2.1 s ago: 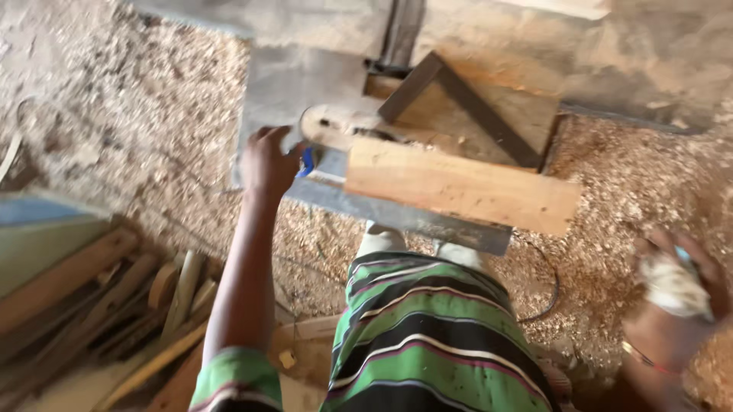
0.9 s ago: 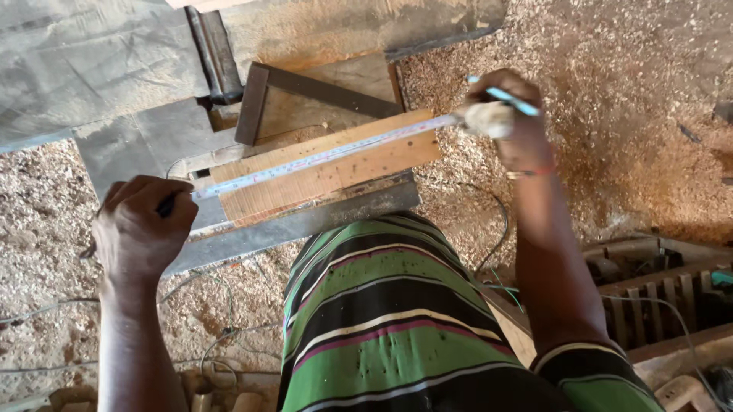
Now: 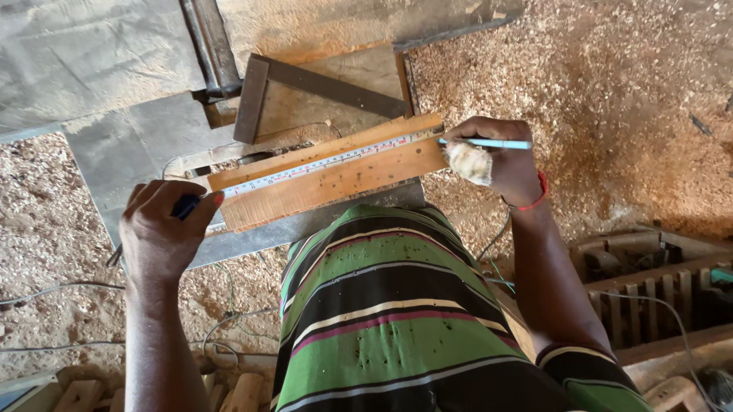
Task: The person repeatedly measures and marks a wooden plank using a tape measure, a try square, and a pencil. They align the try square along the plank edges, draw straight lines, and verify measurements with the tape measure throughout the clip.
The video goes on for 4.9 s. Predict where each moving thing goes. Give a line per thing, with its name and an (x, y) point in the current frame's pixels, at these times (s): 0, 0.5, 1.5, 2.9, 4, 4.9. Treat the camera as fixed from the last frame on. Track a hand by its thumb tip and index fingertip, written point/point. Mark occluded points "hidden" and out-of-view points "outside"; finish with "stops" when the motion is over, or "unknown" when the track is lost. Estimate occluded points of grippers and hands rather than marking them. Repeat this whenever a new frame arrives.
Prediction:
blue tape measure: (186, 206) (188, 210) (193, 213) (201, 189) hidden hidden
dark metal try square: (300, 79) (300, 79) (300, 79) (300, 79) (300, 74) (315, 49)
light blue pen: (490, 143) (483, 139) (474, 150) (565, 110) (553, 262) (628, 135)
left hand: (217, 196)/(200, 196) (215, 197)/(204, 197) (219, 199)/(209, 200) (210, 177)/(207, 179) (288, 106)/(255, 92) (277, 67)/(278, 74)
right hand: (448, 150)/(450, 138) (443, 151)/(442, 136) (434, 162)/(432, 145) (537, 108)/(541, 87) (548, 246)/(555, 233) (608, 123)/(615, 109)

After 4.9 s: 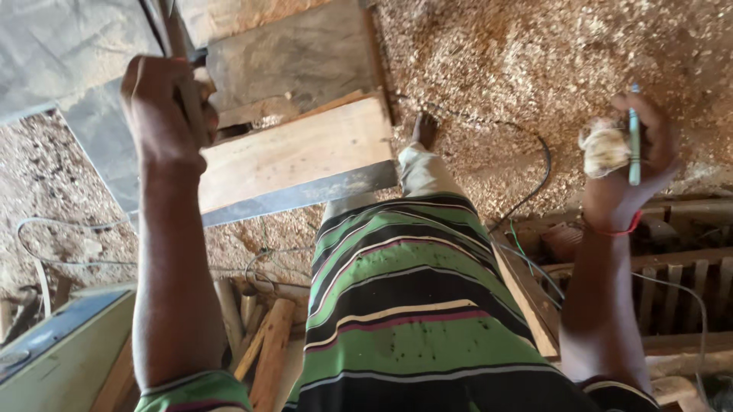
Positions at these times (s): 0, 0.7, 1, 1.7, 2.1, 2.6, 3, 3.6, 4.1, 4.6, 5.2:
dark metal try square: (181, 57) (310, 83) (321, 139) (364, 136) (364, 142) (362, 145) (364, 147) (379, 29) (411, 71) (365, 147) (368, 151)
light blue pen: (634, 137) (547, 184) (445, 227) (420, 178) (399, 150) (390, 137) (418, 124) (464, 188) (466, 186) (468, 184) (460, 198)
left hand: (177, 63)/(182, 69) (230, 85)/(202, 65) (267, 125)/(258, 88) (344, 131)/(306, 90) (348, 133)/(310, 94) (346, 135)/(313, 96) (348, 134)/(312, 96) (330, 44)/(310, 36) (165, 273)/(57, 210) (256, 183)/(236, 158) (315, 194)/(300, 161)
right hand: (613, 117)/(623, 101) (520, 172)/(526, 158) (435, 213)/(439, 196) (403, 166)/(402, 151) (371, 153)/(383, 129) (372, 144)/(377, 118) (384, 136)/(394, 141) (419, 173)/(433, 148) (465, 135)/(457, 134) (443, 160)/(438, 157) (426, 185)/(427, 173)

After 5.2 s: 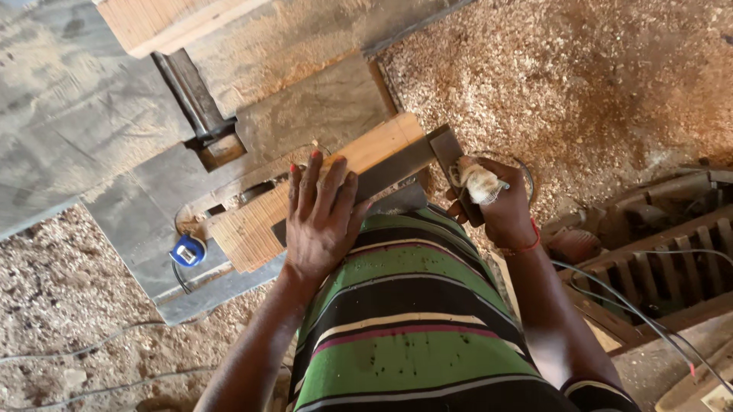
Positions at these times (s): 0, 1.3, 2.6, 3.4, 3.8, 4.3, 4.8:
dark metal try square: (401, 164) (406, 164) (394, 146) stops
light blue pen: (495, 183) (391, 180) (493, 145) (501, 147) (467, 147) (419, 179) (504, 120)
left hand: (367, 207)/(350, 177) (368, 204)/(355, 177) (374, 202)/(356, 145) (357, 159)/(352, 149) stops
right hand: (462, 179)/(457, 172) (385, 179)/(386, 168) (459, 146)/(464, 132) (470, 141)/(471, 128) (436, 152)/(436, 151) (396, 173)/(405, 161) (469, 114)/(463, 116)

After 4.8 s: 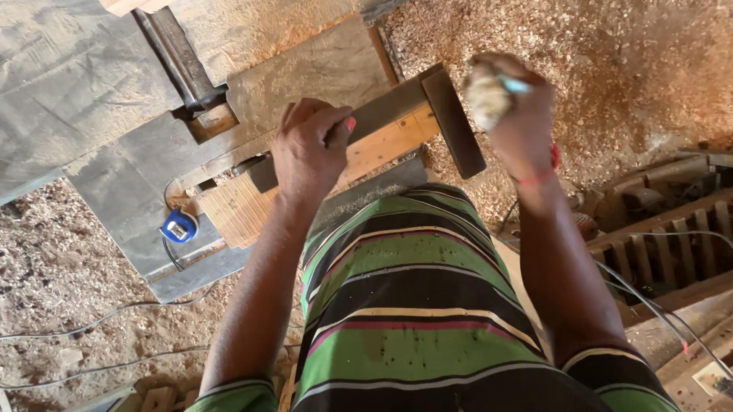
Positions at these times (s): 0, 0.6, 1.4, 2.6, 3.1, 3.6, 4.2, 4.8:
dark metal try square: (389, 106) (415, 137) (419, 115) (417, 114) (418, 111) (401, 117) stops
light blue pen: (510, 84) (486, 185) (545, 145) (500, 160) (579, 164) (467, 142) (459, 135) (453, 136)
left hand: (349, 121)/(347, 112) (399, 115)/(322, 58) (437, 139)/(377, 67) (445, 138)/(383, 64) (387, 91)/(353, 99) (402, 102)/(375, 48) (408, 113)/(382, 47) (413, 111)/(386, 50)
right hand: (473, 76)/(465, 79) (461, 184)/(457, 181) (501, 141)/(504, 122) (466, 164)/(467, 148) (560, 175)/(576, 149) (440, 141)/(448, 121) (431, 133)/(437, 121) (428, 145)/(432, 134)

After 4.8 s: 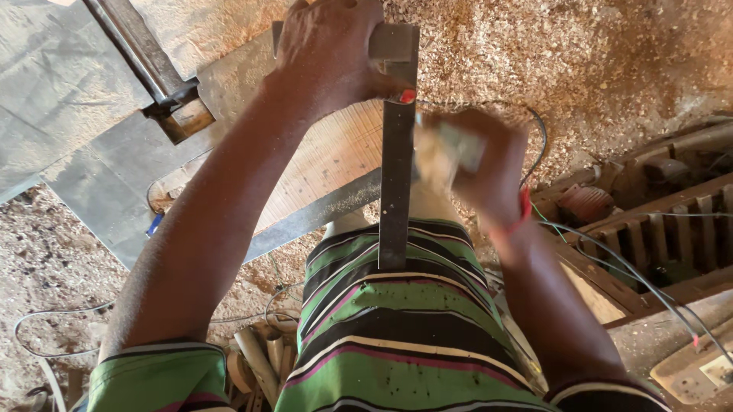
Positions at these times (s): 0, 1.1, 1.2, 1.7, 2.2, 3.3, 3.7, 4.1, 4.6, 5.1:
blue tape measure: (155, 224) (155, 224) (155, 227) (154, 238) (154, 250) (289, 260) (165, 231) (183, 238) (188, 240) (190, 243)
dark metal try square: (399, 117) (241, 66) stops
light blue pen: (452, 137) outside outside outside (515, 94) (377, 212) (501, 44) (536, 93) (490, 111) (488, 123)
reddish-brown wooden plank: hidden outside outside (222, 81) (300, 169) stops
left hand: (408, 103)/(376, 31) outside outside (122, 165)/(121, 161) (166, 220)/(160, 219) (301, 263)/(281, 235) (174, 207)/(172, 213) (207, 210)/(187, 218) (211, 213)/(189, 219) (212, 215)/(190, 223)
right hand: (424, 148)/(429, 134) outside outside (406, 23)/outside (515, 99)/(503, 76) (342, 234)/(332, 209) (452, 58)/(452, 44) (462, 117)/(466, 87) (435, 126)/(439, 101) (432, 137)/(433, 121)

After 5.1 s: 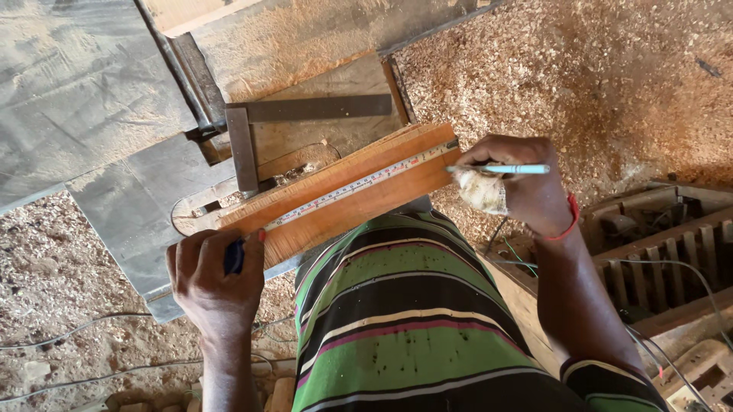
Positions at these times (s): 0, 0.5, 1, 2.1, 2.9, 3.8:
blue tape measure: (234, 255) (235, 258) (232, 256) (181, 240) stops
dark metal try square: (286, 110) (286, 110) (286, 110) (286, 108) (370, 155) (431, 172)
light blue pen: (502, 168) (489, 176) (601, 157) (557, 240) (506, 195) (487, 177)
left hand: (256, 231)/(237, 237) (258, 234)/(239, 239) (245, 233)/(242, 235) (257, 155)/(237, 155) (296, 154)/(286, 122) (394, 177)/(352, 145)
right hand: (455, 176)/(457, 163) (448, 180)/(449, 165) (578, 154)/(567, 141) (542, 235)/(540, 229) (484, 191)/(489, 180) (455, 195)/(465, 156)

